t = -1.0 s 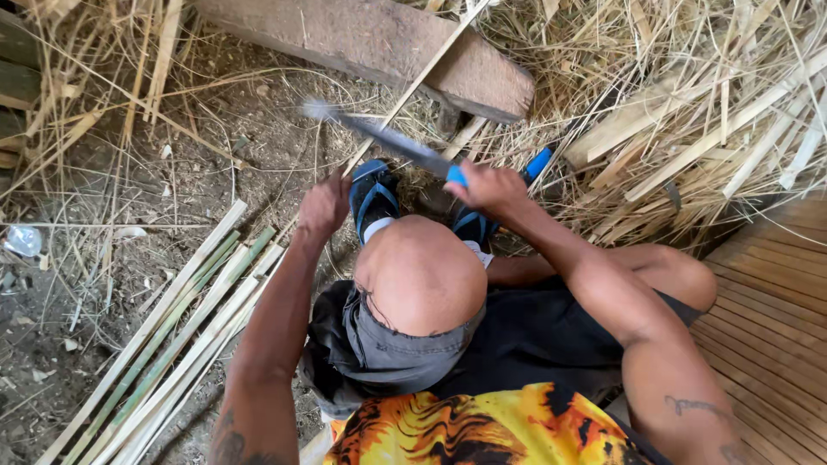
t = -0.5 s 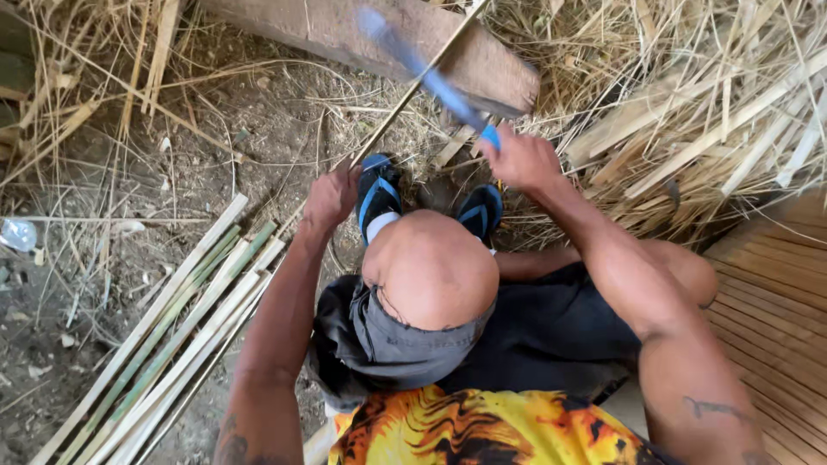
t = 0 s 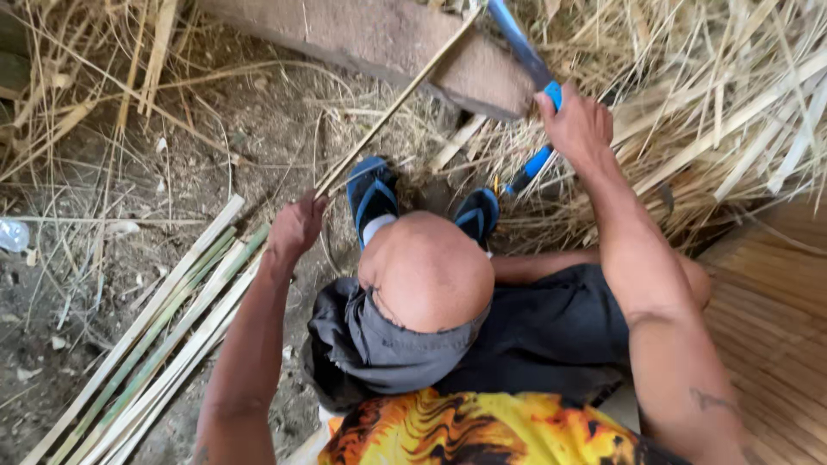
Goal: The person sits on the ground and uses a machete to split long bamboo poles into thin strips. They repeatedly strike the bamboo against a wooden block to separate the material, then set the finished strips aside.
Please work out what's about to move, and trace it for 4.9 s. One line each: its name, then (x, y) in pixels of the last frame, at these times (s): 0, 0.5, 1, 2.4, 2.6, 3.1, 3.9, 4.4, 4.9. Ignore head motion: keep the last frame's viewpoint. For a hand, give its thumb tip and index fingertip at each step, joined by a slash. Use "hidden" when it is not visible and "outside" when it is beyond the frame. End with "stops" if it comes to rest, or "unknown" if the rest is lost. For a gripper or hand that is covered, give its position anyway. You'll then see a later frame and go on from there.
blue-handled machete: (532, 65) (469, 99) (449, 132) (488, 80) (478, 88) (500, 97) (436, 94) (401, 162) (559, 31)
long bamboo strip: (381, 124) (391, 119) (388, 125) (107, 60) (87, 95) (323, 54) (383, 122) (382, 125) (372, 138)
left hand: (324, 197)/(317, 198) (321, 203)/(314, 201) (306, 207)/(318, 196) (139, 48)/(104, 19) (129, 90)/(103, 69) (319, 140)/(301, 129) (347, 171)/(344, 168) (347, 179)/(335, 192) (314, 222)/(304, 234)
right hand: (525, 117)/(550, 114) (496, 141)/(519, 136) (496, 169)/(516, 166) (481, 132)/(493, 134) (475, 145)/(479, 152) (485, 146)/(490, 155) (471, 152)/(483, 156) (457, 173)/(478, 162) (547, 66)/(561, 81)

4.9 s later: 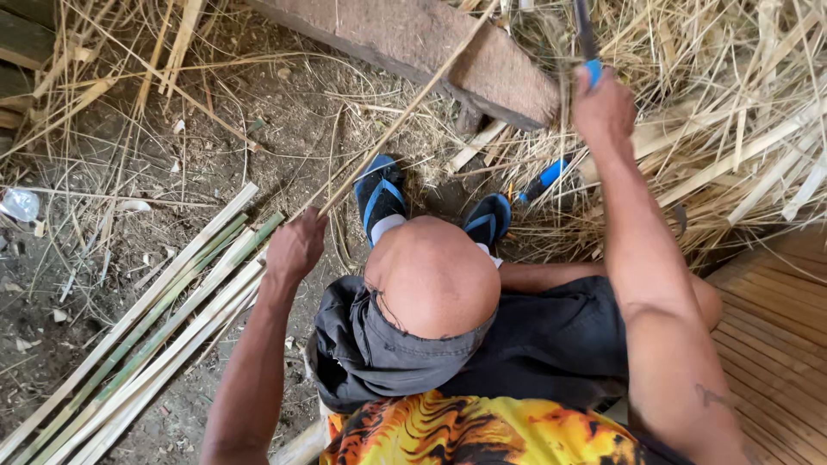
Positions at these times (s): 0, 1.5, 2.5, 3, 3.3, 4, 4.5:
blue-handled machete: (587, 39) (529, 60) (403, 173) (408, 163) (496, 78) (529, 62) (520, 57)
long bamboo strip: (388, 136) (385, 140) (387, 133) (387, 128) (393, 120) (383, 131) (374, 136)
left hand: (324, 217)/(313, 227) (343, 209)/(336, 204) (353, 186)/(344, 189) (344, 198)/(334, 202) (352, 194)/(336, 185) (349, 185)/(349, 174) (345, 192)/(344, 171)
right hand: (571, 74)/(584, 90) (536, 93)/(555, 107) (461, 191)/(482, 179) (455, 192)/(478, 176) (514, 117)/(539, 120) (542, 99)/(558, 94) (529, 100)/(552, 90)

